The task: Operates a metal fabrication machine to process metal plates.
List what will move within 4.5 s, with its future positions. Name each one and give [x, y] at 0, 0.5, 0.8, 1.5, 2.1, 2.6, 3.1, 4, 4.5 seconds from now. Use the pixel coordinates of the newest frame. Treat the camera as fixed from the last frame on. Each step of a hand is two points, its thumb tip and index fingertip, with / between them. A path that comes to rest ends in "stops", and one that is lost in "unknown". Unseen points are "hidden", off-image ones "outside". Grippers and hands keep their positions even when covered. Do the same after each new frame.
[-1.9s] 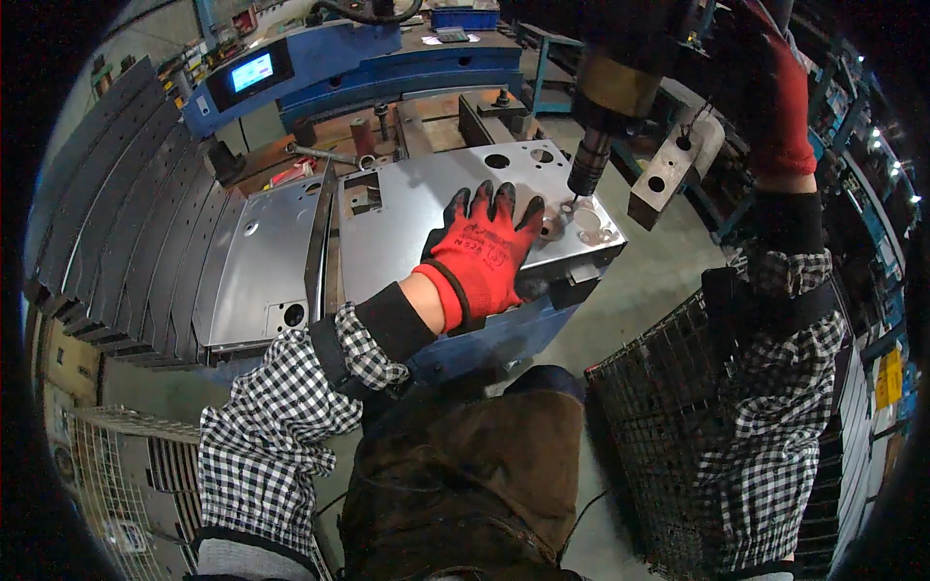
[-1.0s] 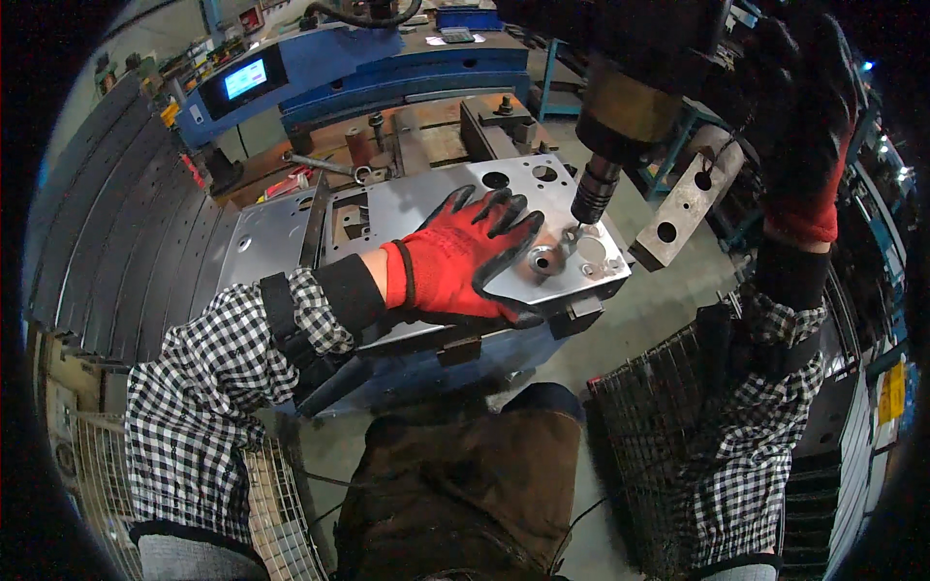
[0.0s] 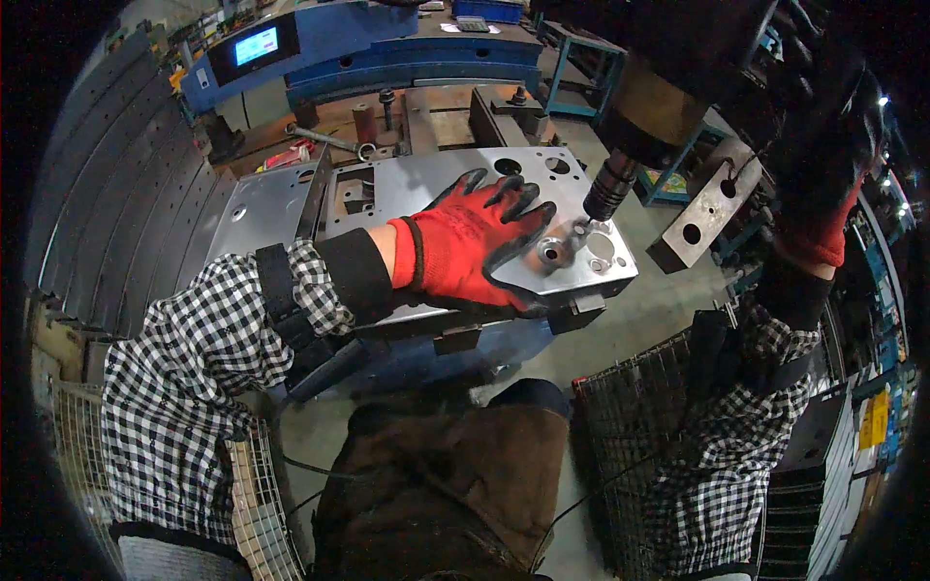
left hand: [506, 306]/[544, 208] [509, 303]/[546, 205] [504, 304]/[539, 204] [519, 304]/[551, 205] [515, 302]/[550, 205] [515, 302]/[550, 206] [513, 303]/[548, 207] [519, 300]/[546, 207] [525, 300]/[550, 206]
right hand: [819, 94]/[812, 55] [820, 107]/[814, 66] [780, 221]/[773, 177] [628, 299]/[641, 272] [625, 301]/[626, 276] [636, 299]/[628, 277] [628, 299]/[625, 275] [833, 108]/[814, 72] [776, 94]/[796, 60]

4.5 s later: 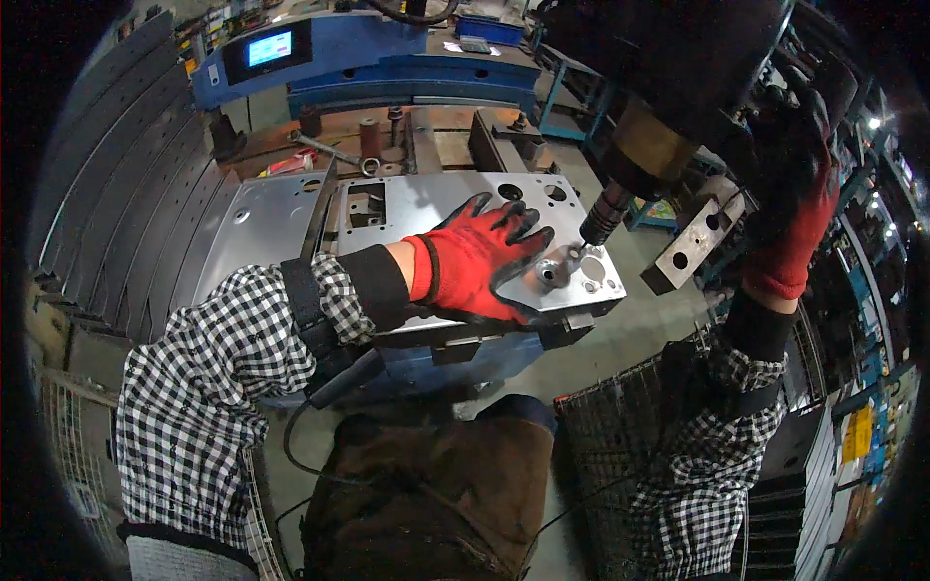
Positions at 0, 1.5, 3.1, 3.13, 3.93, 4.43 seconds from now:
black tapping machine head with brass collar: [652, 139] [655, 119] [664, 161] stops
right hand: [773, 142]/[800, 109] [817, 87]/[786, 40] [851, 149]/[828, 96] [851, 150]/[830, 97] [863, 169]/[853, 118] [871, 160]/[857, 109]

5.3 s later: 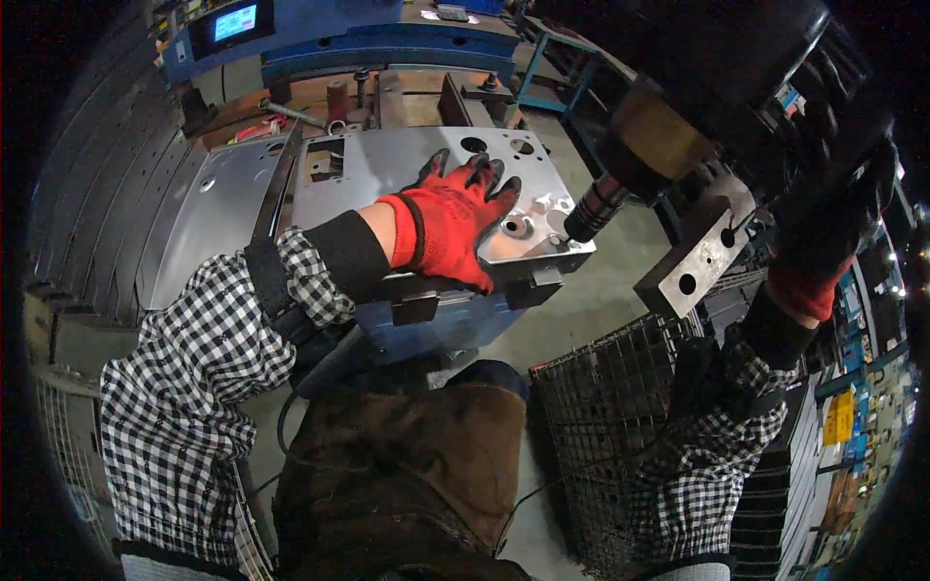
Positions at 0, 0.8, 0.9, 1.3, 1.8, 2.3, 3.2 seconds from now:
right hand: [874, 170]/[861, 115] [576, 290]/[586, 268] stops

